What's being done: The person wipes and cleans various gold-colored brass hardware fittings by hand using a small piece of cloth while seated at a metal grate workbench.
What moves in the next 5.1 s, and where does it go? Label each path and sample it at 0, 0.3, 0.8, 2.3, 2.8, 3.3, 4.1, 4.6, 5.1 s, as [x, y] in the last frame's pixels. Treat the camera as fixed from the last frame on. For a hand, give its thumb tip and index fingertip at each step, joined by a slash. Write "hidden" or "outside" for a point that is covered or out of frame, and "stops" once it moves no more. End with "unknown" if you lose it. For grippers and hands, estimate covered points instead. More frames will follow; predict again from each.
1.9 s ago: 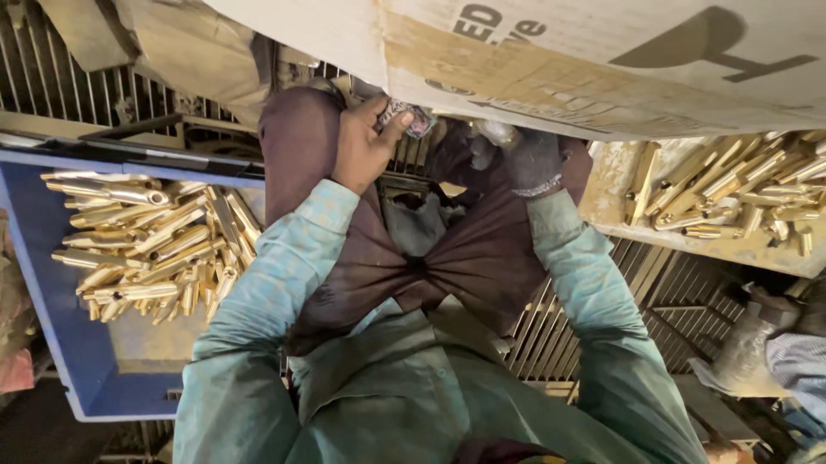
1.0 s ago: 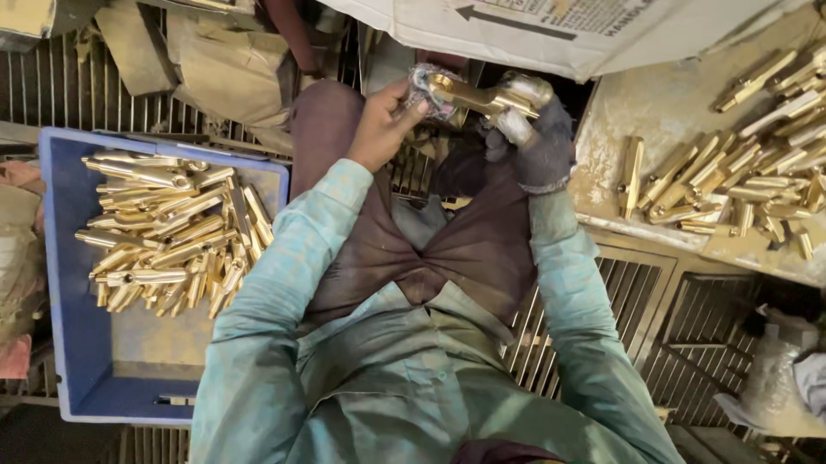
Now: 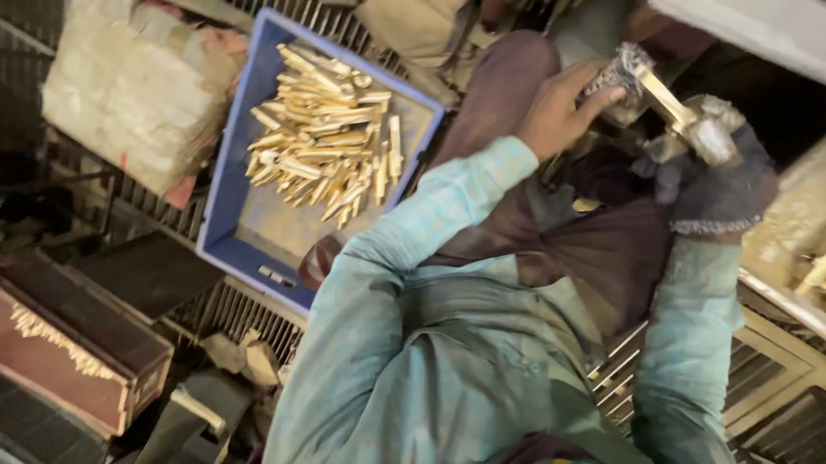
small multicolored cloth: [622, 75] [457, 116] [350, 161] [690, 94] [640, 87] [631, 74] [687, 109] [648, 74] [635, 67]
brass handle fitting: [671, 106] [518, 135] [343, 132] hidden hidden hidden hidden hidden hidden
brass handle fitting: outside outside outside [648, 124] [621, 119] [639, 103] [648, 146] [627, 109] [635, 111]
left hand: [611, 92]/[602, 67] [476, 132]/[469, 104] [358, 159]/[343, 150] [664, 100]/[681, 78] [641, 84]/[645, 83] [629, 67]/[636, 73] [662, 133]/[677, 93] [646, 78]/[652, 71] [640, 69]/[640, 80]
right hand: [706, 126]/[695, 107] [581, 179]/[566, 150] [815, 214]/outside [636, 187]/[644, 145] [607, 130]/[611, 122] [688, 70]/[660, 82] [635, 199]/[665, 151] [611, 123]/[612, 111] [671, 83]/[641, 85]

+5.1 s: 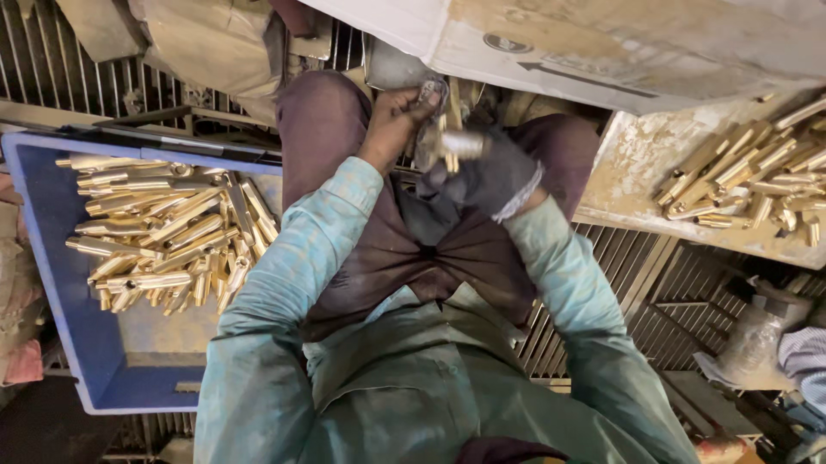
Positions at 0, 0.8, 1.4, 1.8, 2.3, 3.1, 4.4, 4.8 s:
small multicolored cloth: [430, 98] [425, 183] [400, 60] [419, 72] [446, 89] [445, 91] [427, 99] [425, 95]
brass handle fitting: [452, 122] [472, 204] [459, 95] [456, 95] [488, 122] [483, 83] [483, 91] [464, 92]
left hand: [434, 100]/[439, 106] [433, 197]/[423, 170] [422, 59]/[415, 51] [401, 44]/[389, 25] [445, 115]/[442, 87] [443, 84]/[445, 86] [430, 109]/[431, 87] [425, 90]/[426, 78]
right hand: [455, 135]/[433, 136] [482, 250]/[506, 198] [475, 113]/[459, 94] [471, 97]/[467, 108] [495, 153]/[514, 123] [522, 94]/[520, 89] [501, 113]/[503, 98] [505, 103]/[508, 86]

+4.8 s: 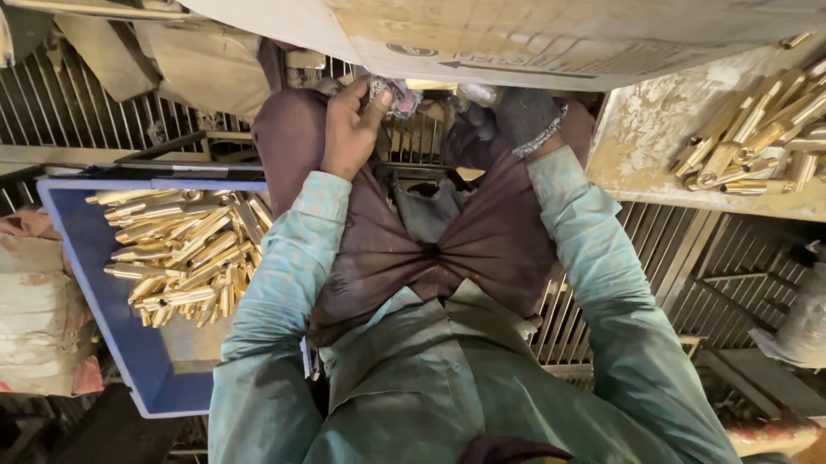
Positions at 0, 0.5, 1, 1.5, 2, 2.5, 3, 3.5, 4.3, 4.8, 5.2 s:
small multicolored cloth: [392, 97] [395, 100] [389, 104] [387, 103] [389, 107] [402, 121] [412, 96] [409, 94] [130, 267] [183, 224] [252, 168]
brass handle fitting: [439, 86] [436, 69] [453, 77] [441, 90] [450, 100] [471, 107] [459, 80] [451, 74] hidden hidden hidden
left hand: [390, 92]/[392, 78] [391, 94]/[394, 92] [391, 127]/[379, 88] [383, 95]/[383, 87] [390, 98]/[388, 87] [400, 142]/[399, 110] [409, 104]/[413, 90] [403, 90]/[412, 86] [184, 218]/[151, 214] [170, 192]/[125, 197] [265, 193]/[227, 168]
right hand: [488, 91]/[490, 72] [486, 81]/[478, 96] [482, 129]/[503, 90] [477, 91]/[480, 76] [487, 103]/[492, 78] [492, 169]/[500, 123] [501, 109]/[495, 84] [496, 97]/[496, 93] [425, 253]/[413, 207] [743, 137]/[754, 154] [744, 113]/[786, 119]

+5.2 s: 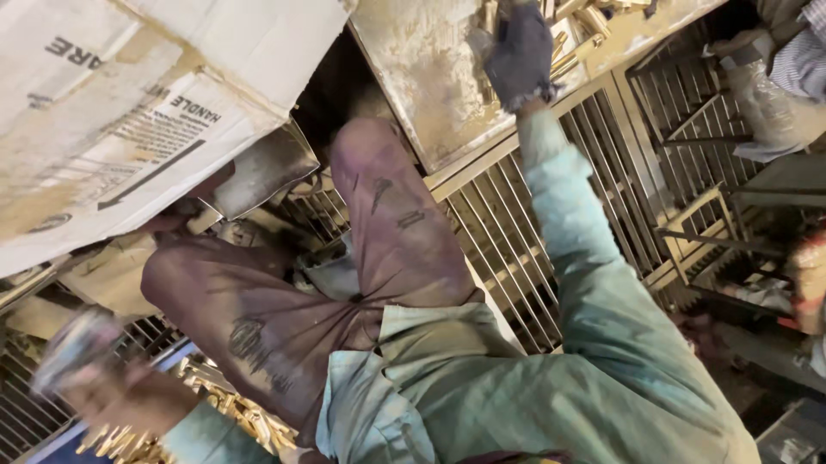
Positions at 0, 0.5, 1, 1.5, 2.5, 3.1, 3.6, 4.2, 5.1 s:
small multicolored cloth: [77, 351] [259, 314] [269, 287] [246, 277] [255, 191] [240, 193] [242, 276] [230, 189] [221, 219]
brass handle fitting: hidden [303, 326] [304, 321] [265, 291] [266, 211] [248, 206] [259, 274] [247, 203] [250, 237]
left hand: [88, 365]/[66, 361] [278, 334]/[258, 313] [278, 314]/[273, 301] [256, 295]/[239, 267] [248, 196]/[248, 183] [232, 187]/[251, 184] [257, 287]/[227, 267] [232, 193]/[235, 182] [213, 225]/[221, 208]
right hand: [472, 25]/[502, 6] [325, 285]/[308, 285] [318, 302]/[298, 297] [291, 350]/[258, 291] [259, 245]/[258, 226] [210, 215]/[224, 231] [280, 310]/[258, 269] [242, 247]/[245, 224] [255, 283]/[249, 274]

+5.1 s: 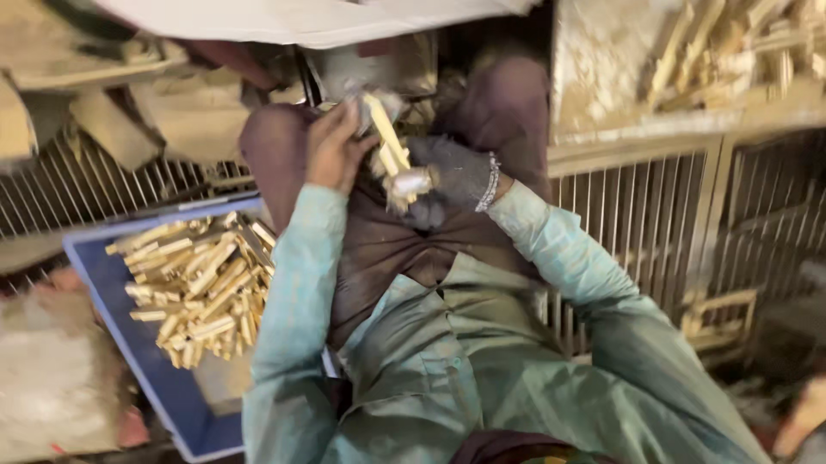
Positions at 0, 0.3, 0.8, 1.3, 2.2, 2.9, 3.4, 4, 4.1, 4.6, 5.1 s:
small multicolored cloth: [357, 113] [336, 163] [335, 54] [338, 76] [346, 125] [365, 81] [356, 83] stops
brass handle fitting: [388, 142] [387, 161] [390, 74] [395, 85] [408, 126] [402, 68] [397, 68] [412, 72] [409, 68] [395, 74] [398, 67]
left hand: [349, 114]/[361, 104] [338, 166]/[337, 161] [344, 49]/[341, 41] [339, 66]/[315, 45] [353, 150]/[332, 106] [361, 73]/[365, 73] [354, 77]/[358, 75] [360, 104]/[349, 76] [359, 97]/[356, 76] [348, 74]/[351, 68] [354, 85]/[354, 73]
right hand: [395, 183]/[379, 174] [406, 192]/[417, 144] [402, 92]/[399, 71] [391, 72]/[390, 76] [444, 151]/[446, 106] [461, 66]/[460, 52] [444, 78]/[447, 69] [438, 90]/[452, 55] [446, 84]/[437, 65] [451, 78]/[449, 58] [444, 73]/[447, 66]

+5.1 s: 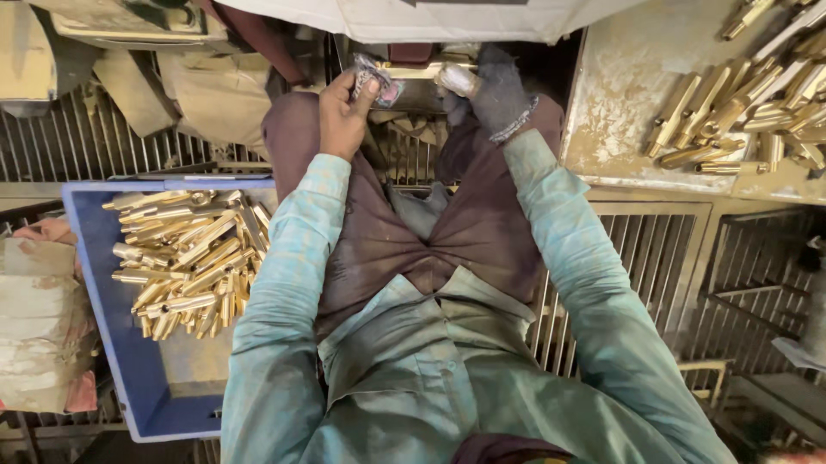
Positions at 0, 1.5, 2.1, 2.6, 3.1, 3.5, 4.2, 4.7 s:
small multicolored cloth: [374, 82] [389, 80] [383, 93] [388, 83] [381, 91] [388, 88] [380, 91] [389, 96]
brass handle fitting: [419, 71] [435, 78] [436, 89] [442, 71] [430, 89] [439, 77] [421, 89] [434, 89]
left hand: [377, 82]/[377, 71] [389, 80]/[384, 73] [384, 104]/[381, 91] [390, 91]/[387, 75] [379, 79]/[379, 75] [390, 96]/[386, 82] [376, 78]/[377, 73] [387, 85]/[387, 86]
right hand: [463, 82]/[466, 75] [471, 95]/[476, 82] [453, 101]/[466, 69] [467, 81]/[473, 66] [478, 87]/[480, 70] [462, 95]/[472, 66] [467, 88]/[468, 70] [475, 92]/[464, 72]

